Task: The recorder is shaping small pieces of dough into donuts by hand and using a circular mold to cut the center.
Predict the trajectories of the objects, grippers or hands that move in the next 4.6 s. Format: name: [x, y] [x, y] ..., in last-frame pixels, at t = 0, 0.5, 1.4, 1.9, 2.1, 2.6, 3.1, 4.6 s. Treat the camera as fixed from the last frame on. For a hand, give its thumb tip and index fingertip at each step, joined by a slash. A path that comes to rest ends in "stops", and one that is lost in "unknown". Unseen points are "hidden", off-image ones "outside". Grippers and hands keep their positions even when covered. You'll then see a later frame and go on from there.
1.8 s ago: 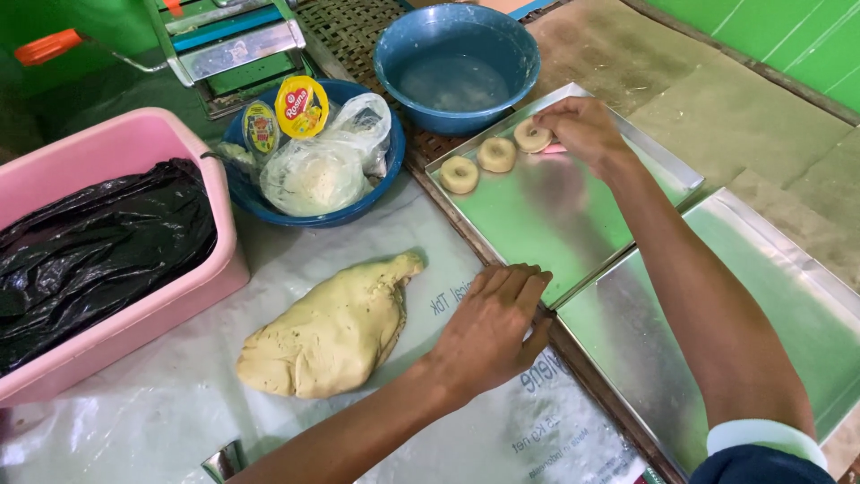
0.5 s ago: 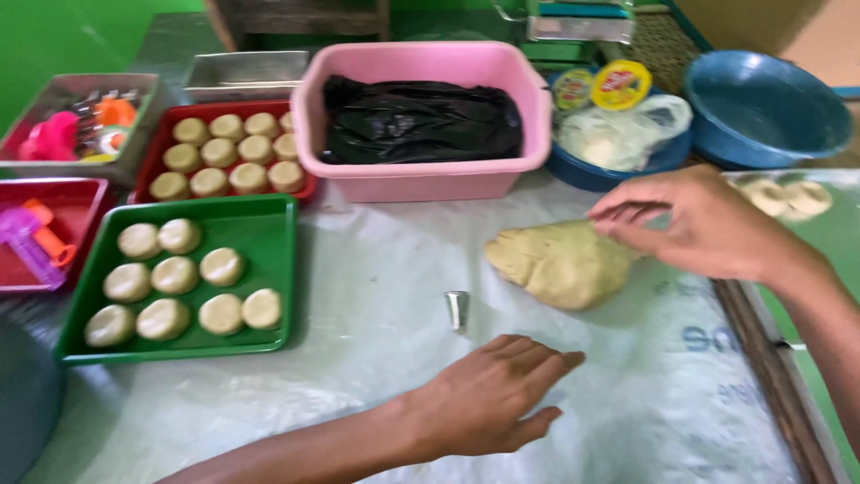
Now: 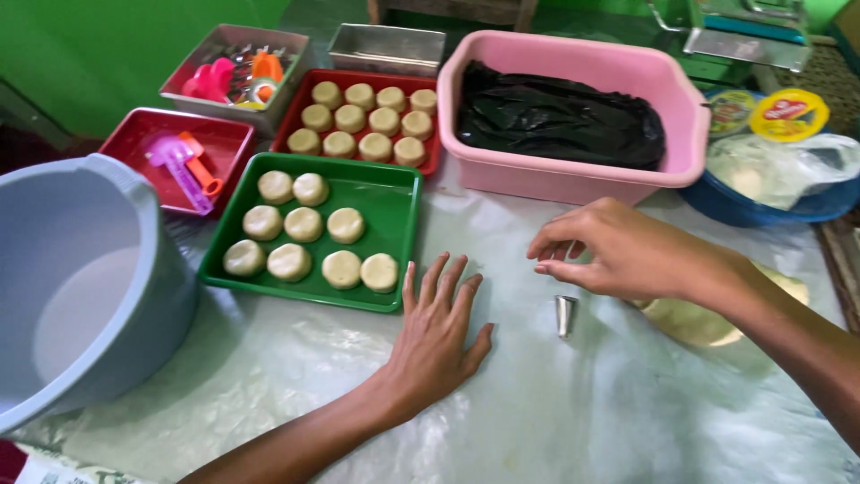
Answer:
small round dough piece: [345, 225] [345, 225] [336, 229] [348, 235] [348, 237] [479, 235] [505, 284] [510, 277]
metal cone-shaped hole cutter: [564, 315] [564, 315] [564, 315] [564, 315] [564, 315] [564, 315] [564, 315] [540, 258]
left hand: [488, 329]/[478, 279] [477, 314]/[452, 258] [473, 327]/[455, 284] [477, 325]/[457, 282] [476, 325]/[457, 281] [479, 318]/[458, 265] [520, 317]/[501, 245] [514, 304]/[509, 235]
right hand: [550, 267]/[539, 259] [429, 253]/[432, 253] [339, 245]/[332, 217] [340, 236]/[349, 228] [347, 242]/[348, 225] [480, 234]/[474, 209] [508, 276]/[500, 259] [540, 269]/[537, 239]

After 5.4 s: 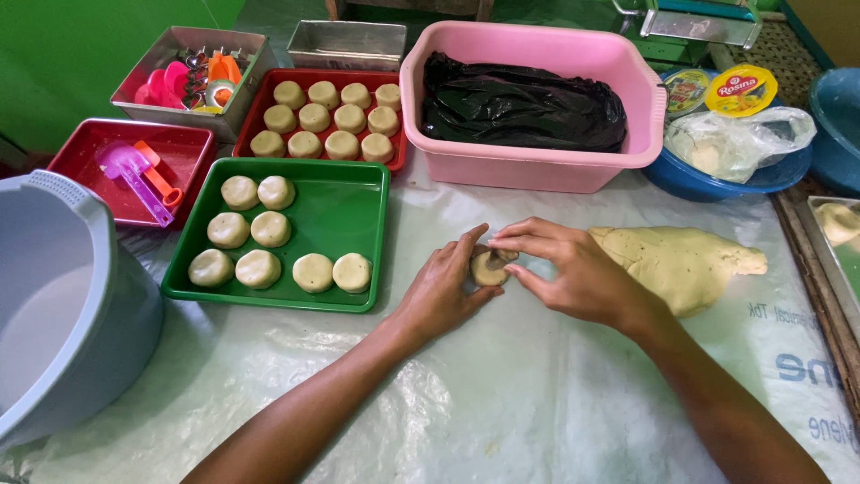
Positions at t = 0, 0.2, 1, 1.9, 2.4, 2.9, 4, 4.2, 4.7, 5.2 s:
metal cone-shaped hole cutter: [499, 257] [502, 255] [495, 264] [489, 268] hidden hidden hidden hidden [518, 249] [527, 283]
left hand: [494, 295]/[485, 227] [495, 295]/[486, 228] [494, 296]/[485, 229] [494, 297]/[483, 229] [491, 298]/[483, 228] [489, 296]/[481, 229] [491, 295]/[477, 222] [493, 297]/[476, 223] [498, 302]/[488, 227] [496, 288]/[510, 238]
right hand: [508, 267]/[493, 252] [520, 265]/[500, 254] [506, 270]/[507, 279] [503, 275]/[502, 280] [491, 270]/[507, 271] [484, 276]/[494, 265] [485, 274]/[490, 264] [498, 278]/[497, 270] [515, 257]/[528, 247] [539, 272]/[546, 278]

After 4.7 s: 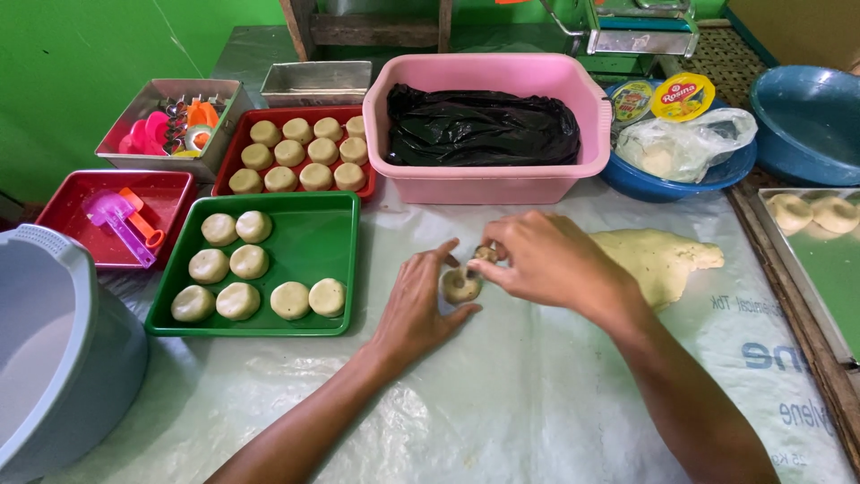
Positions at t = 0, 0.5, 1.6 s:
metal cone-shaped hole cutter: [482, 258] [498, 290] [492, 296]
left hand: [473, 312]/[455, 241] [469, 298]/[476, 249] [459, 283]/[441, 250]
right hand: [479, 267]/[493, 256] [507, 279]/[515, 284] [474, 271]/[470, 257]

